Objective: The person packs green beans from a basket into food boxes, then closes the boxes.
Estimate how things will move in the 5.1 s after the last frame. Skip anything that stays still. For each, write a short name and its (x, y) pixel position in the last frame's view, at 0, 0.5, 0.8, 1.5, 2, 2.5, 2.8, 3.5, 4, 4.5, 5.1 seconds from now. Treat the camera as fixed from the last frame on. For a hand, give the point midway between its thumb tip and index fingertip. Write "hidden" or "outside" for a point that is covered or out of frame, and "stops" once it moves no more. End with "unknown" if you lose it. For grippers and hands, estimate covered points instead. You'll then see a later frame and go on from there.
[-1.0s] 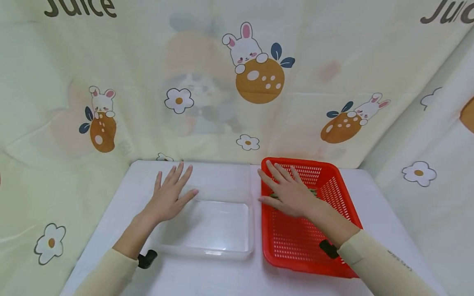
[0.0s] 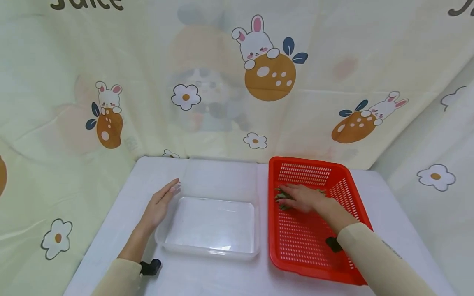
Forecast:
green bean: hidden hidden (286, 193) (292, 174) (267, 176) (237, 182) (223, 191) (204, 196) (190, 206) (185, 219) (186, 218)
right hand: (286, 192) (289, 192) (292, 193) (287, 164) (265, 156) (234, 160) (220, 169) (203, 175) (196, 184) (194, 198) (196, 198)

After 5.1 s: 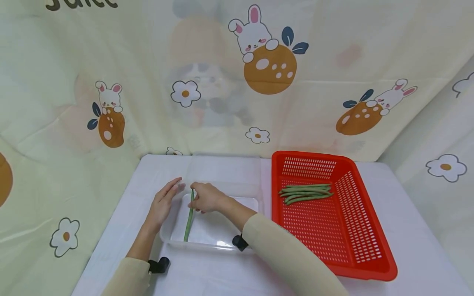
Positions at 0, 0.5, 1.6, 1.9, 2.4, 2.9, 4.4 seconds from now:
right hand: (199, 195) (196, 190) (213, 177) (221, 174) (236, 170) (251, 168) (282, 166)

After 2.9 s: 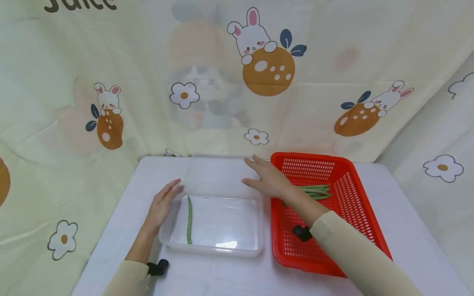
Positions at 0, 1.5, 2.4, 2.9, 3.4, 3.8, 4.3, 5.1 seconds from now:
green bean: hidden hidden hidden (289, 190) (288, 190) (295, 185) (301, 189) (292, 186)
right hand: (250, 169) (281, 168) (293, 186) (294, 191) (296, 190) (297, 182) (297, 171) (289, 166)

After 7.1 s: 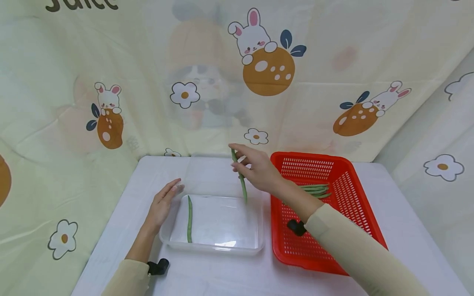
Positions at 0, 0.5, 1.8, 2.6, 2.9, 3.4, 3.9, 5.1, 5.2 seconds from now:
green bean: (241, 176) (229, 177) (211, 187) (202, 199) (201, 210) (199, 216) (196, 218) stops
right hand: (237, 156) (226, 158) (211, 168) (207, 181) (208, 188) (206, 196) (206, 198) (211, 185) (215, 184)

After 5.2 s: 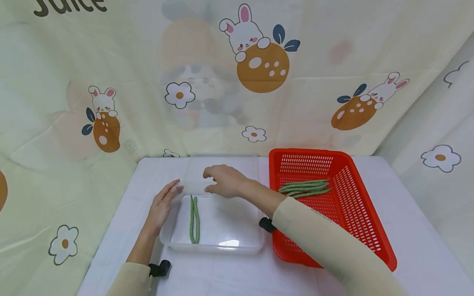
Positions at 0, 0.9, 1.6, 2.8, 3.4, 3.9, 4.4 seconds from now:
right hand: (213, 183) (255, 164) (277, 159) (288, 171) (290, 186) (291, 186) (291, 175)

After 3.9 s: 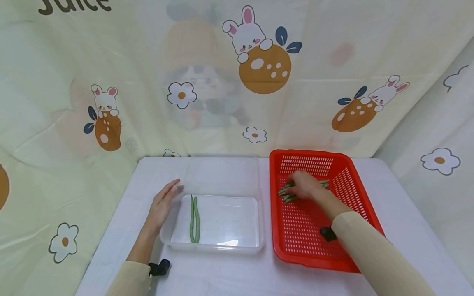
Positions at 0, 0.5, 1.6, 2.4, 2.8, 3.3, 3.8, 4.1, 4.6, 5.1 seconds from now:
green bean: (289, 187) (293, 181) (292, 162) (267, 167) (245, 174) (222, 186) (214, 191) (209, 192) (203, 198) (200, 210)
right hand: (291, 187) (291, 176) (290, 144) (265, 141) (247, 149) (229, 164) (219, 169) (214, 170) (209, 176) (206, 187)

